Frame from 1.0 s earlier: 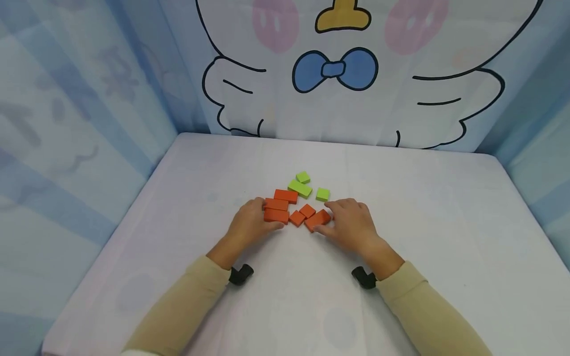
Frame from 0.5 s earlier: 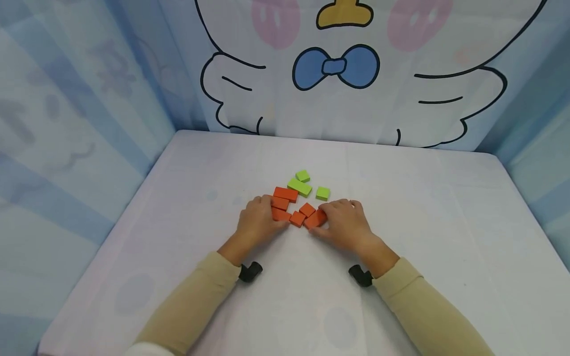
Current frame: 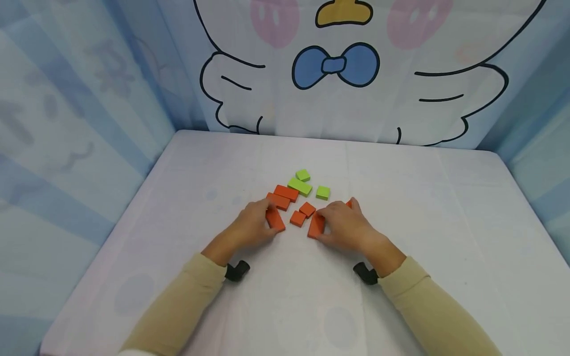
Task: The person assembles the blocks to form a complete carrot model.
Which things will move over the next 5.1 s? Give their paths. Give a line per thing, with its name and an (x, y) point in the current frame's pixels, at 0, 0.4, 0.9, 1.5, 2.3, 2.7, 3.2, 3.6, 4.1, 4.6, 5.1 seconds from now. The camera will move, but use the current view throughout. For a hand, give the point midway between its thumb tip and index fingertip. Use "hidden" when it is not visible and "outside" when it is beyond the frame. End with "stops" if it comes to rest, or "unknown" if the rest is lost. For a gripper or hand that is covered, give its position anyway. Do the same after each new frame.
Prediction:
orange rectangular block: (275, 221) (275, 231) (288, 240) (294, 232) (274, 239) (268, 238) (268, 239) (265, 238) stops
orange rectangular block: (317, 225) (315, 237) (317, 240) (316, 242) (288, 241) (282, 240) stops
small orange square block: (297, 219) (297, 219) (297, 219) (304, 209) stops
left hand: (279, 220) (278, 229) (290, 237) (295, 230) (276, 235) (270, 234) (270, 235) (267, 234) stops
right hand: (317, 224) (316, 235) (319, 237) (320, 240) (292, 239) (286, 238) (286, 238) (282, 237) (289, 211) (290, 215) (284, 205)

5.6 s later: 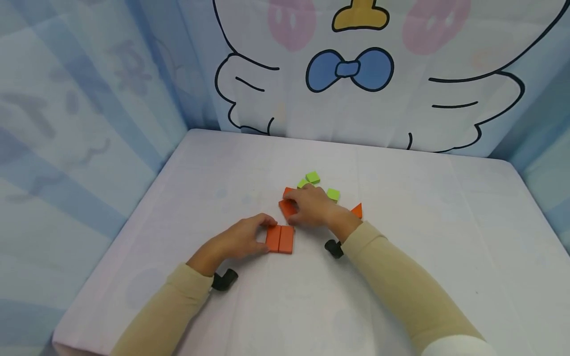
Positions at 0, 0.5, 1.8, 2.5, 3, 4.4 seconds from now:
orange rectangular block: (273, 238) (274, 239) (274, 239) (276, 240) (280, 238) (292, 236)
orange rectangular block: (287, 239) (287, 239) (287, 239) (287, 239) (293, 240) (305, 237)
orange rectangular block: (289, 211) (290, 213) (298, 216) (306, 231) (311, 239) (318, 238)
left hand: (275, 235) (276, 236) (276, 236) (277, 236) (283, 235) (294, 233)
right hand: (289, 209) (291, 212) (297, 214) (304, 229) (310, 238) (318, 238)

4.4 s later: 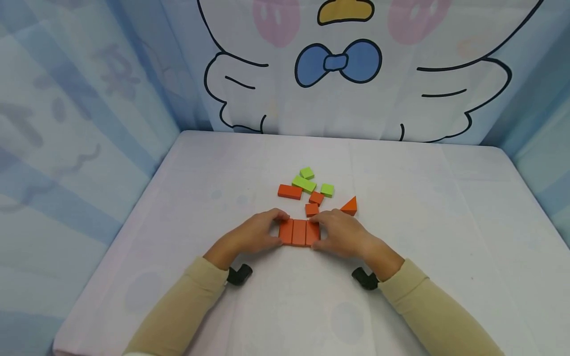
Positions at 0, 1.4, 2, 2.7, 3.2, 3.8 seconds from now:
left hand: (288, 229) (296, 230) (287, 228) (301, 198) (310, 186) (311, 184)

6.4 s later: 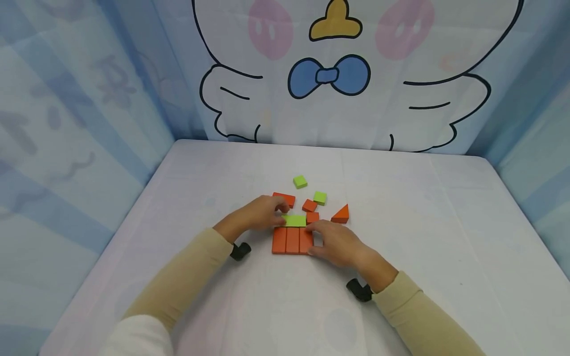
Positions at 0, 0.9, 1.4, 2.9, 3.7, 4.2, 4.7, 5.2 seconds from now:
small green square block: (320, 198) (320, 198) (320, 198) (320, 201) (317, 222) (318, 226) (313, 216) (309, 213)
small orange square block: (313, 218) (311, 217) (311, 217) (311, 217) (311, 217) (311, 217) (305, 210) (301, 205)
small orange square block: (310, 206) (310, 206) (310, 206) (310, 206) (310, 206) (310, 206) (304, 199) (301, 194)
left hand: (289, 219) (290, 236) stops
right hand: (309, 239) (307, 239) (319, 212) (323, 202) (319, 224) (320, 226) (316, 217) (311, 213)

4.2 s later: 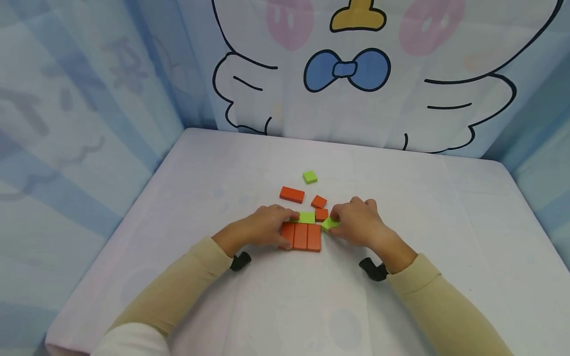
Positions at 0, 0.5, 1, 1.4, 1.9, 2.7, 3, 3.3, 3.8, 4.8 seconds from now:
small green square block: (330, 224) (324, 214) (320, 210) stops
small orange square block: (322, 215) (316, 207) (312, 202) stops
small orange square block: (319, 202) (315, 196) (312, 191) stops
left hand: (298, 232) (298, 232) (298, 231) (298, 231) (298, 232) (299, 232) (299, 231) (301, 224) (307, 180) (315, 177)
right hand: (331, 225) (327, 215) (322, 211) (322, 211) (323, 208) (316, 225) stops

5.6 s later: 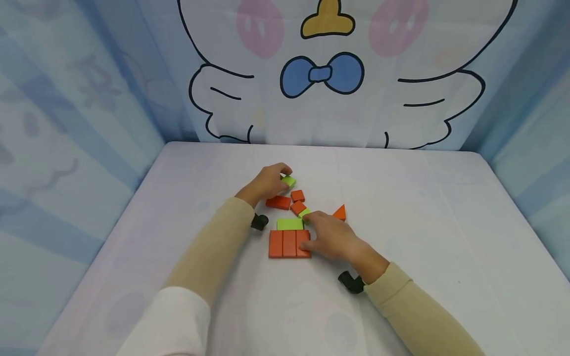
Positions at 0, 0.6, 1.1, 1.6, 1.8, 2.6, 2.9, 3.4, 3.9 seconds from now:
small green square block: (289, 182) (270, 201) (268, 215) (274, 214) stops
left hand: (292, 180) (275, 200) (272, 214) (277, 213) (277, 213) (280, 227) stops
right hand: (303, 231) (301, 232) (301, 232) (301, 231) (301, 231) (301, 231) (301, 231) (301, 215) (298, 205)

